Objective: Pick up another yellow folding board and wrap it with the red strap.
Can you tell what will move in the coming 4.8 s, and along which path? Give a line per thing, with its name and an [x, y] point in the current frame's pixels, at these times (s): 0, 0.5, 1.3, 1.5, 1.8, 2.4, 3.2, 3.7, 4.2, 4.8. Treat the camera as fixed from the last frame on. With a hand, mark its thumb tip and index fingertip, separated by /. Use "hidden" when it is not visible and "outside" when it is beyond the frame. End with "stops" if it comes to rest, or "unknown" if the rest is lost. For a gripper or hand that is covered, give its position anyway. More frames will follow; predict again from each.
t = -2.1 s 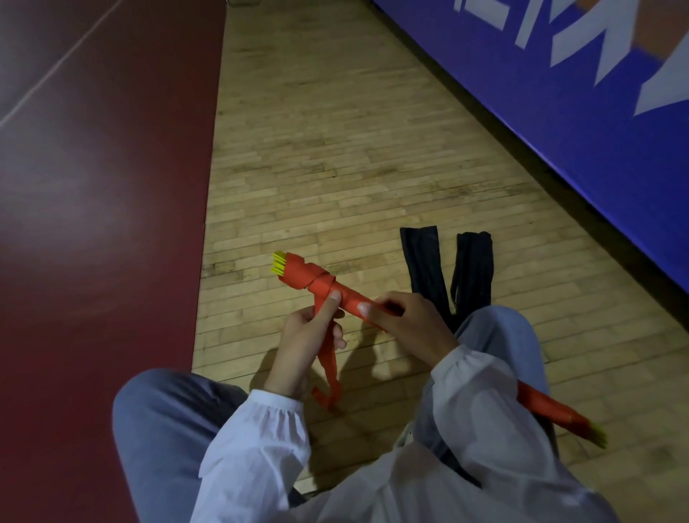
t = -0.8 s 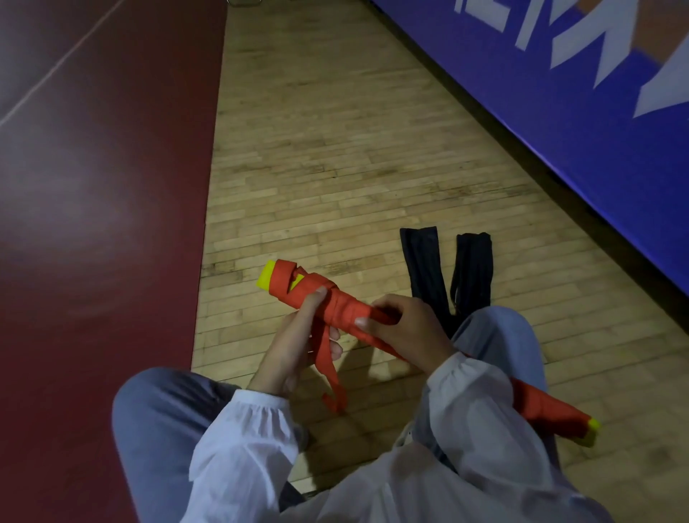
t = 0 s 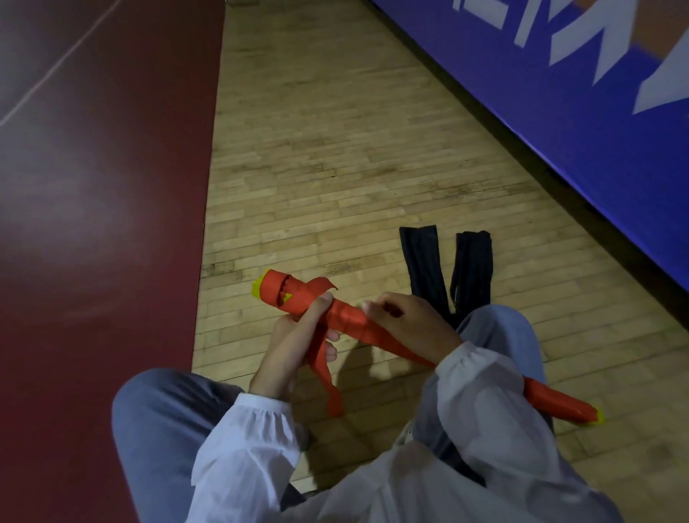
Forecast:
left hand: [331, 291]/[337, 317] [322, 284]/[333, 315] [325, 297]/[328, 317] [326, 296]/[330, 321] [329, 288]/[333, 314] [331, 291]/[333, 310] [328, 316]/[338, 325] [332, 308]/[337, 328] [341, 309]/[341, 324] [342, 301]/[342, 315]
right hand: [358, 306]/[367, 318] [358, 318]/[365, 335] [359, 321]/[367, 317] [359, 326]/[371, 316] [356, 330]/[374, 316] [364, 312]/[372, 318] [360, 315]/[376, 307] [364, 314]/[373, 317] [361, 324]/[369, 316] [351, 333]/[369, 319]

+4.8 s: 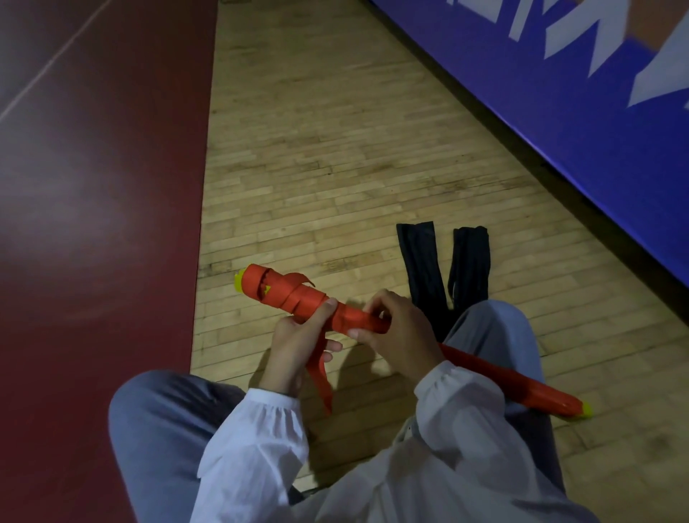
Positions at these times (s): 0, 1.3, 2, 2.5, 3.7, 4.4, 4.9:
bundle of yellow folding boards wrapped in red: [398, 338] [396, 335] [393, 340] [397, 333] [394, 344] [394, 352] [391, 350]
left hand: [338, 299]/[338, 313] [330, 301]/[336, 328] [333, 305]/[340, 323] [342, 308]/[343, 325] [339, 304]/[342, 328] stops
right hand: [347, 331]/[365, 317] [349, 329]/[370, 305] [362, 309]/[368, 309] [359, 312]/[374, 303] [367, 309]/[366, 335] [361, 314]/[365, 319] [353, 322]/[371, 339]

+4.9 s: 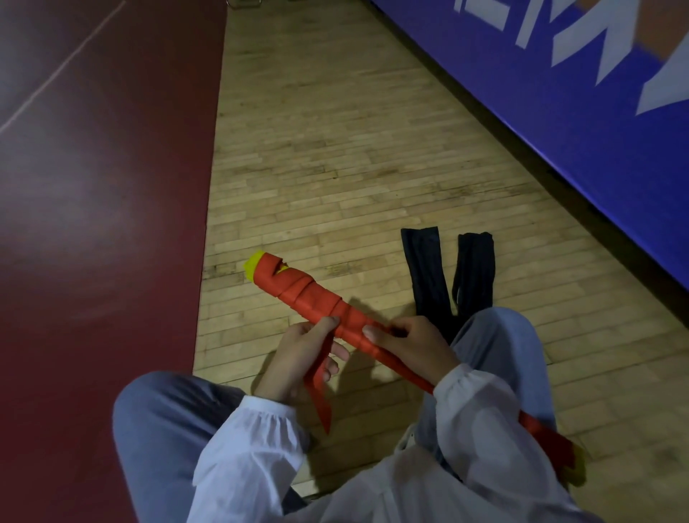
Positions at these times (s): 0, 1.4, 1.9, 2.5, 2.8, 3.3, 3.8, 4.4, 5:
bundle of yellow folding boards wrapped in red: [396, 356] [396, 354] [395, 344] [392, 344] [390, 355] [387, 353] [384, 342] [385, 356] [388, 342]
red strap: [315, 377] [312, 383] [313, 378] [318, 378] [316, 384] [301, 390] [306, 391] [311, 388] [310, 388]
right hand: [359, 327]/[376, 344] [366, 324]/[372, 355] [364, 316]/[374, 342] [353, 342]/[374, 320] [362, 322]/[370, 322] [359, 336]/[371, 323] [350, 338]/[374, 323] [363, 325]/[368, 361] [358, 321]/[367, 326]

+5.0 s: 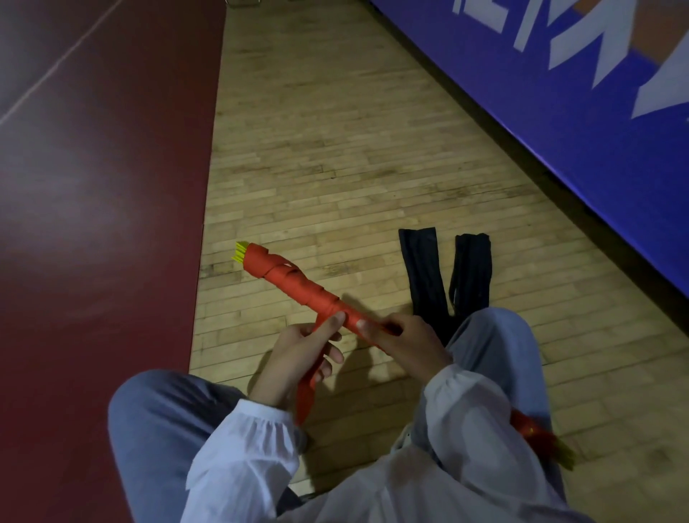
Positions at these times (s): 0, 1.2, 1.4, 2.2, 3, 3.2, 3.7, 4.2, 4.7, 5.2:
right hand: [355, 319]/[365, 325] [358, 332]/[368, 330] [360, 326]/[373, 321] [356, 332]/[374, 330] [366, 322]/[372, 339] [364, 322]/[373, 333] [356, 341]/[375, 324] [366, 331]/[370, 332] [366, 330]/[377, 324] [356, 343]/[376, 328]

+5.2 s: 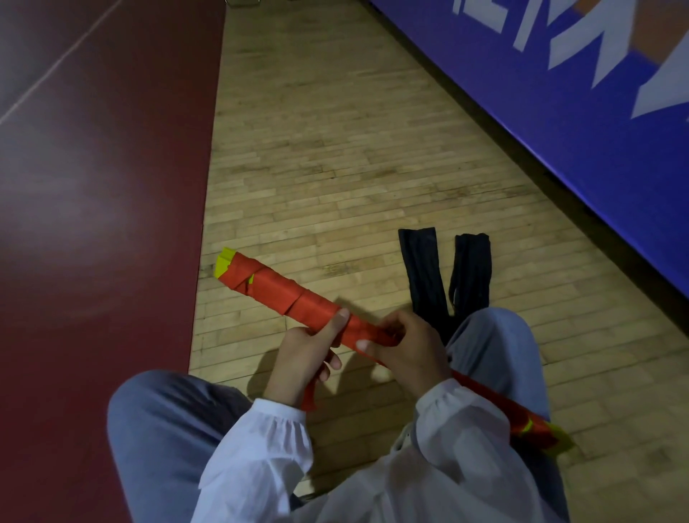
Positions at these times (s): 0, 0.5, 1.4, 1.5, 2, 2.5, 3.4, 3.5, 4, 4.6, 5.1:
bundle of yellow folding boards wrapped in red: [377, 342] [375, 354] [371, 340] [368, 340] [366, 346] [368, 339] [365, 348] [365, 350] [369, 343] [369, 340] [364, 356]
left hand: [344, 309]/[343, 341] [340, 318]/[339, 347] [339, 315]/[339, 341] [338, 316]/[340, 339] [332, 317]/[339, 355] [339, 319]/[346, 339] [345, 320]/[345, 350] [348, 320]/[346, 349] [352, 315]/[350, 338] [347, 315]/[353, 340] [337, 333]/[346, 357]
right hand: [355, 343]/[376, 328] [367, 338]/[368, 353] [348, 343]/[370, 327] [345, 345]/[369, 328] [362, 327]/[371, 329] [363, 337]/[371, 331] [350, 346]/[367, 340] [356, 338]/[369, 350] [367, 333]/[372, 366] [359, 334]/[374, 352] [364, 334]/[370, 368]

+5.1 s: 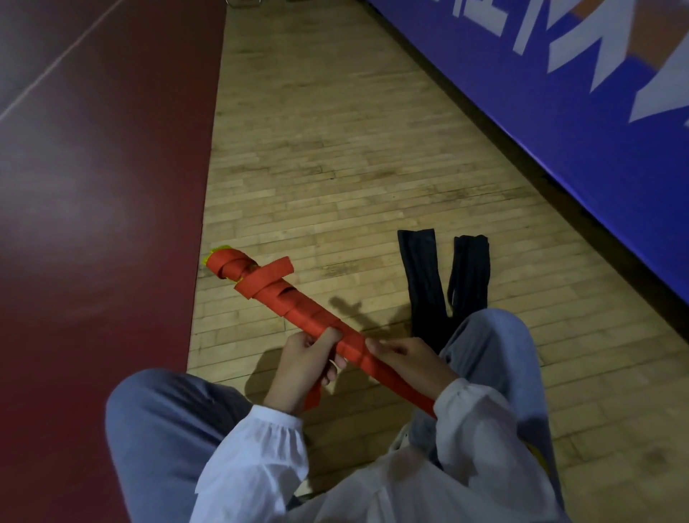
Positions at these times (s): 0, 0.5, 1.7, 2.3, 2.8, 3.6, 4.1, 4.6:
bundle of yellow folding boards wrapped in red: [363, 355] [372, 337] [365, 348] [367, 337] [361, 346] [377, 333] [384, 333] [386, 345]
red strap: [314, 394] [317, 385] [317, 388] [335, 369] [330, 371] [342, 359] [351, 336] [355, 327]
left hand: [337, 332]/[345, 356] [346, 321]/[351, 340] [346, 321]/[349, 347] [351, 317]/[356, 337] [343, 330]/[353, 356] [357, 333]/[362, 346] [350, 341]/[366, 343] [362, 331]/[362, 329]
right hand: [364, 333]/[369, 367] [365, 328]/[374, 345] [379, 333]/[374, 365] [370, 330]/[372, 345] [367, 335]/[372, 341] [373, 330]/[385, 330] [378, 329]/[390, 325] [379, 339]/[387, 335]

